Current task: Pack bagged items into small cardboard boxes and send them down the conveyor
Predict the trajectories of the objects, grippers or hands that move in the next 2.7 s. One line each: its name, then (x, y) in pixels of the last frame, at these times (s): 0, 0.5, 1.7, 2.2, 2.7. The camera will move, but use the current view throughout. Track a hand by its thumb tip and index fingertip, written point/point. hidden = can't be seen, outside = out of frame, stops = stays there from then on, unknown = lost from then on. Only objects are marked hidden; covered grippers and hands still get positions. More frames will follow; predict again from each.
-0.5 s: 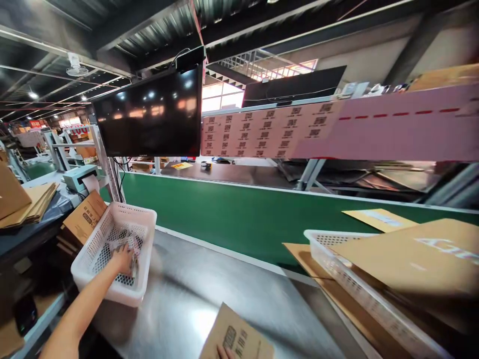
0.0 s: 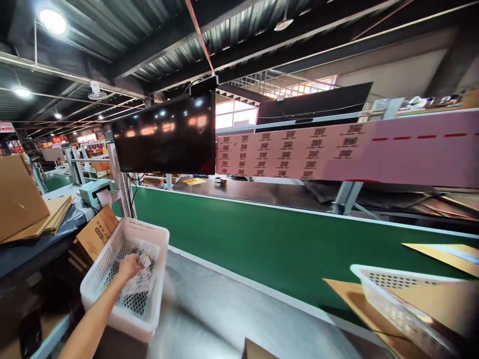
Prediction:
white shipping label: (171, 334) outside outside outside outside

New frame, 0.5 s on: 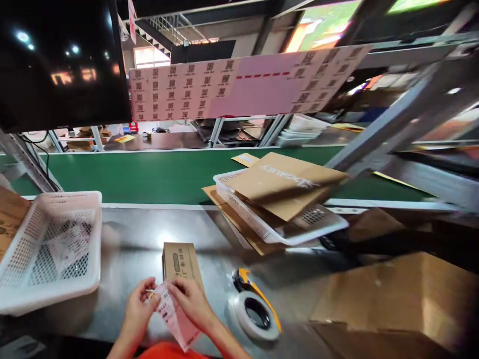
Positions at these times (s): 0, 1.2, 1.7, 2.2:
white shipping label: (176, 314) (172, 314) (173, 322) (175, 330)
left hand: (163, 293)/(162, 286) (173, 297)/(168, 303) unknown
right hand: (166, 279)/(165, 290) (175, 302)/(170, 307) unknown

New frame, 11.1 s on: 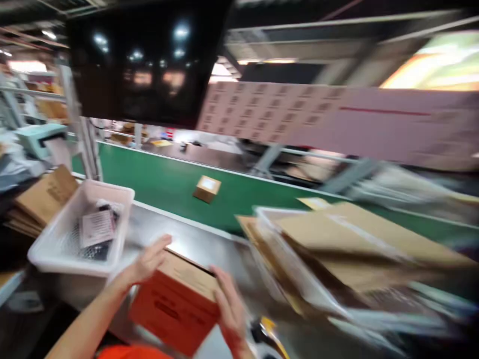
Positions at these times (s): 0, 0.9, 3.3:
yellow tape dispenser: (268, 339) outside (177, 300)
brown cardboard box: (177, 302) (185, 319) (171, 320)
left hand: (158, 260)/(168, 247) (166, 290)/(177, 283) (153, 281)/(153, 284)
right hand: (219, 290)/(211, 273) outside/(274, 345) (187, 322)/(176, 300)

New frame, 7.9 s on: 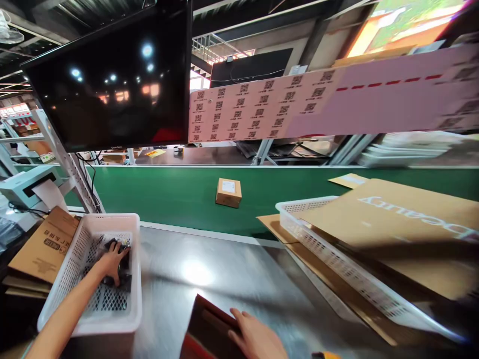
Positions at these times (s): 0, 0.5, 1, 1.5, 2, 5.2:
yellow tape dispenser: (326, 355) (326, 355) (326, 355) (326, 355) (326, 355) outside
brown cardboard box: (212, 331) outside outside outside outside outside
black items in clear plastic bag: (118, 261) (114, 277) (224, 349) outside outside hidden
left hand: (113, 288)/(127, 248) (108, 275)/(115, 261) (207, 338)/(205, 319) outside (180, 322)/(179, 314) (192, 327)/(190, 342)
right hand: (237, 331)/(228, 315) (241, 336)/(229, 333) outside/(257, 337) outside unknown

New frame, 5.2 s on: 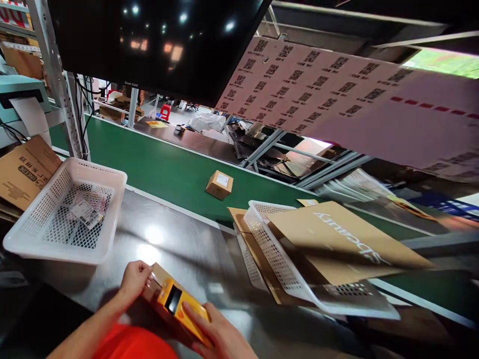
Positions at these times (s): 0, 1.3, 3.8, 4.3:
yellow tape dispenser: (183, 309) (196, 312) outside outside
brown cardboard box: (163, 297) (166, 303) hidden (189, 283)
white shipping label: (88, 209) (88, 209) (83, 213) (161, 318)
left hand: (153, 266)/(149, 274) (160, 260)/(152, 277) (94, 208)/(93, 206) (168, 293)/(155, 291)
right hand: (200, 345)/(181, 304) (185, 327)/(174, 299) unknown

